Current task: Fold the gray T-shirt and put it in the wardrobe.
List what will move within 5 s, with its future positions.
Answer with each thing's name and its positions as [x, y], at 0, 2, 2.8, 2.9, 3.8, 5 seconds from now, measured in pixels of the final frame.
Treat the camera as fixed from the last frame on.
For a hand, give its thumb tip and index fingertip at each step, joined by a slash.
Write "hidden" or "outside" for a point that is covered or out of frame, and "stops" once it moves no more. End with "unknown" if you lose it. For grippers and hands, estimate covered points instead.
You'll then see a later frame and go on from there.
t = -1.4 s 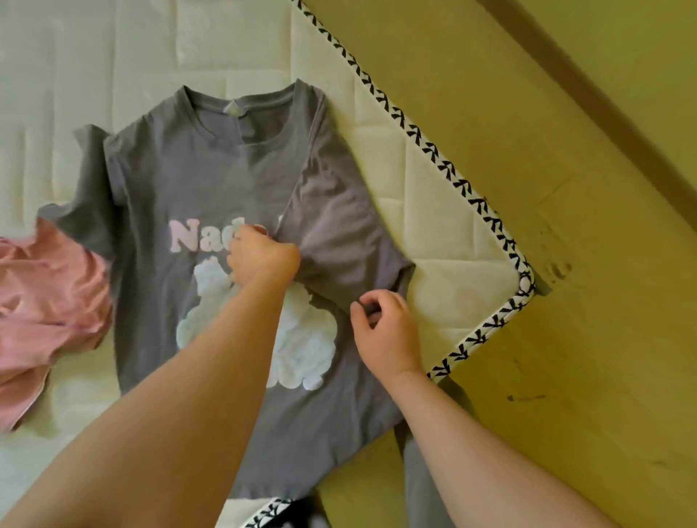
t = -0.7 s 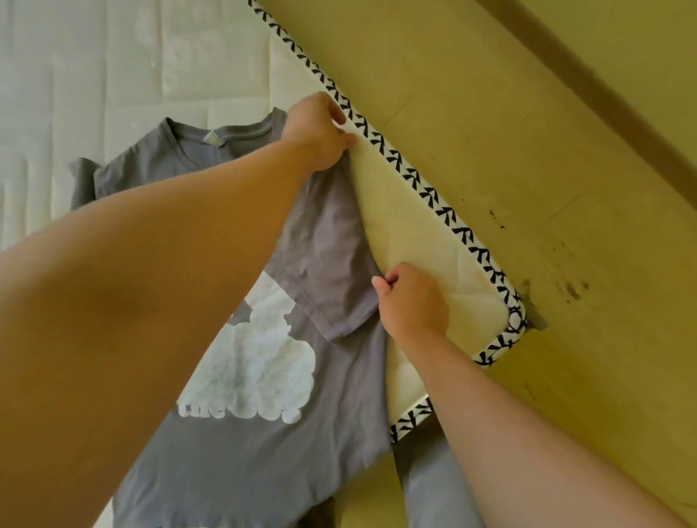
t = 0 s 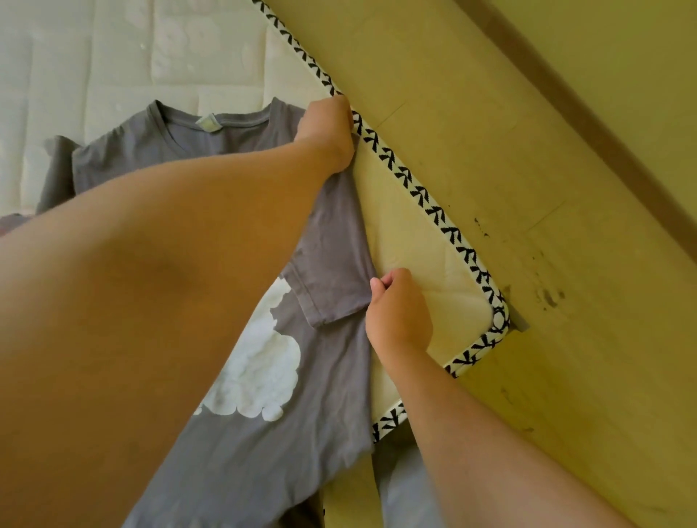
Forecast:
gray T-shirt with white print: [272, 310] [229, 310] [227, 308] [230, 304] [224, 277] [220, 340]
left hand: [335, 135]/[344, 126] [86, 291]/[90, 259] [124, 169]/[122, 132] [139, 162]/[149, 138] [51, 116]/[59, 114] [85, 442]/[83, 425]
right hand: [379, 275]/[385, 283] [182, 261]/[191, 249] [323, 158]/[327, 134] [335, 155]/[331, 140] [343, 112]/[337, 114] [328, 427]/[325, 429]

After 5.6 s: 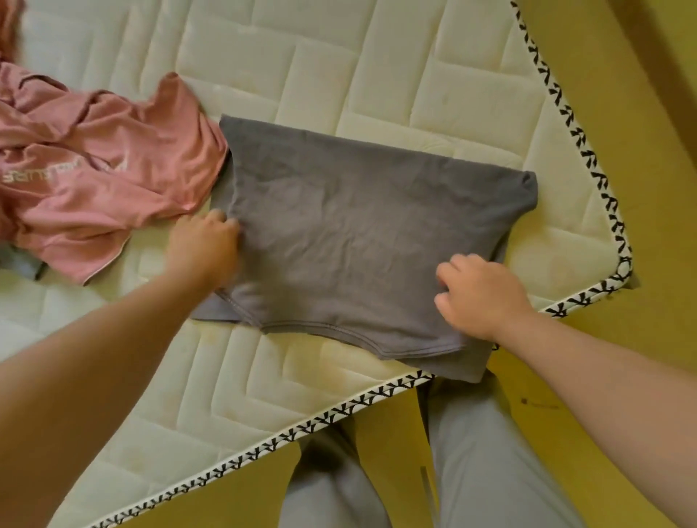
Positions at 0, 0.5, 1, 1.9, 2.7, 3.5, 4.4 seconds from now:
gray T-shirt with white print: [365, 245] [363, 240] [401, 191] [403, 177] [444, 232] [395, 228] [408, 223]
left hand: [226, 243]/[228, 231] [256, 147]/[252, 145] [386, 103]/[378, 84] [506, 254]/[488, 237] [444, 265]/[465, 243] [304, 252]/[301, 255] [367, 102]/[373, 105]
right hand: [444, 294]/[451, 289] [519, 184]/[524, 184] [540, 125]/[544, 132] [571, 113]/[569, 126] [491, 89]/[506, 66] [378, 122]/[372, 97] [499, 131]/[498, 134]

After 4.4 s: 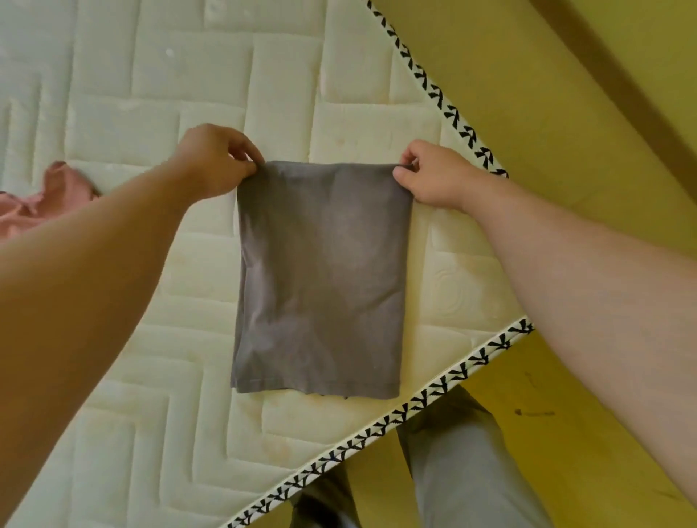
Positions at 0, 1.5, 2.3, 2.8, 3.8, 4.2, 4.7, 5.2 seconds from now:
gray T-shirt with white print: [322, 278] [324, 277] [325, 276] [321, 277] [311, 341] [318, 340] [322, 349] outside
left hand: [250, 163]/[259, 163] [255, 168]/[259, 171] [281, 262]/[262, 262] [263, 265]/[264, 252] [198, 283]/[250, 312] [267, 342]/[255, 321] [276, 352]/[251, 363] outside
right hand: [396, 167]/[399, 168] [406, 169]/[411, 160] [382, 261]/[391, 266] [374, 255]/[378, 248] [365, 341]/[398, 289] [381, 342]/[399, 321] [382, 334]/[400, 337] outside

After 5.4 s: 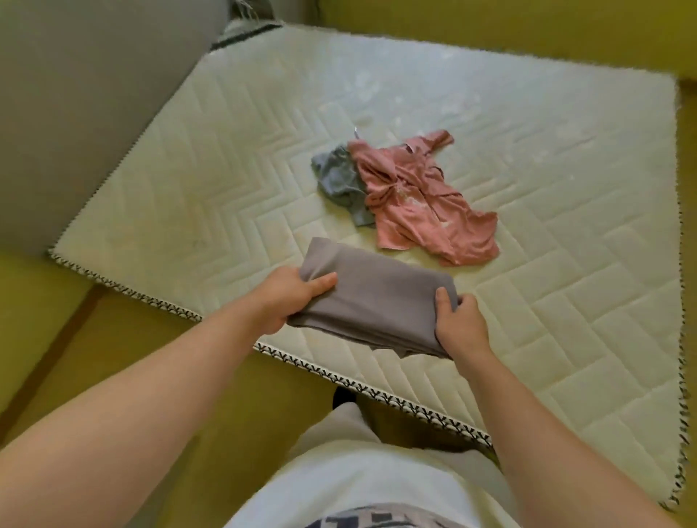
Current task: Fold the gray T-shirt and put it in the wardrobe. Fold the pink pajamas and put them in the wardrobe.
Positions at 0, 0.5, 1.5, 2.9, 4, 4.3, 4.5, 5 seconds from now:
right hand: [442, 286]/[447, 301] outside unknown

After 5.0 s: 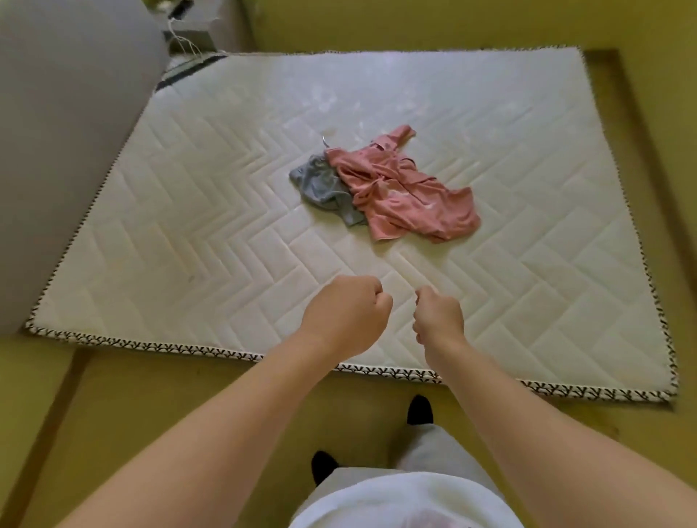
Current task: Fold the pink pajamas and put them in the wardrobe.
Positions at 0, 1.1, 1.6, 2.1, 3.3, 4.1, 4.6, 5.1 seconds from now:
pink pajama top: [401, 191] [400, 185] [409, 209] [411, 211] [378, 199] [397, 100] [364, 206] [366, 210]
left hand: [375, 294]/[371, 313] [400, 275]/[406, 279] [423, 217]/[390, 198] [329, 121]/[321, 118] [345, 160]/[369, 153] [377, 154]/[365, 160] [376, 55]/[378, 64] [388, 101]/[387, 60]
right hand: [421, 297]/[422, 309] [423, 220]/[432, 218] [413, 154]/[415, 178] [431, 113]/[422, 117] [431, 51]/[421, 31] outside [416, 117]/[459, 79] [408, 103]/[397, 122]

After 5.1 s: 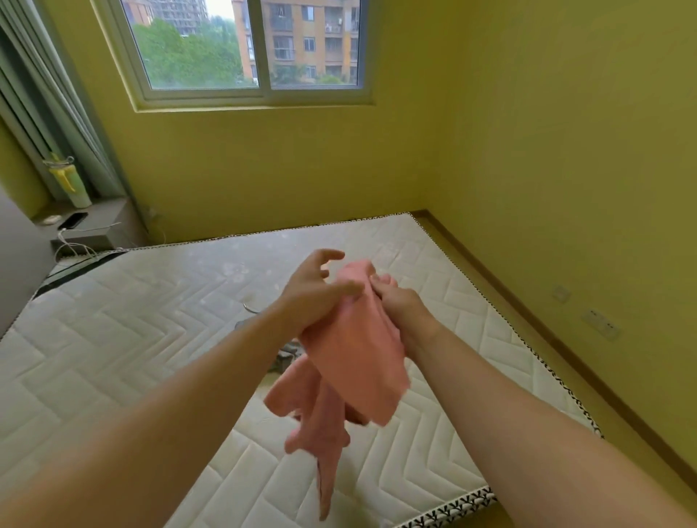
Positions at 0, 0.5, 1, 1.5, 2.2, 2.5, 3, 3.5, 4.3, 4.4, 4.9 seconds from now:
pink pajama top: [343, 359] [357, 345] [347, 364] [361, 375] [459, 352] [467, 320] [473, 144] [454, 266] [437, 340] [440, 340] [443, 347]
left hand: [361, 283]/[348, 259] [328, 308]/[341, 268] [274, 232]/[276, 241] [293, 311]/[266, 286] [353, 291]/[355, 294] [382, 256]/[379, 259] [384, 114]/[389, 110] [395, 294]/[402, 293] [409, 435]/[407, 429] [417, 428]/[415, 422] [425, 411]/[425, 408]
right hand: [367, 280]/[360, 292] [366, 283]/[368, 265] [391, 293]/[397, 286] [468, 349]/[477, 337] [607, 319]/[613, 308] [547, 261]/[549, 261] [558, 113]/[552, 116] [514, 260]/[503, 260] [515, 382]/[517, 383] [520, 382]/[521, 381] [505, 385]/[508, 380]

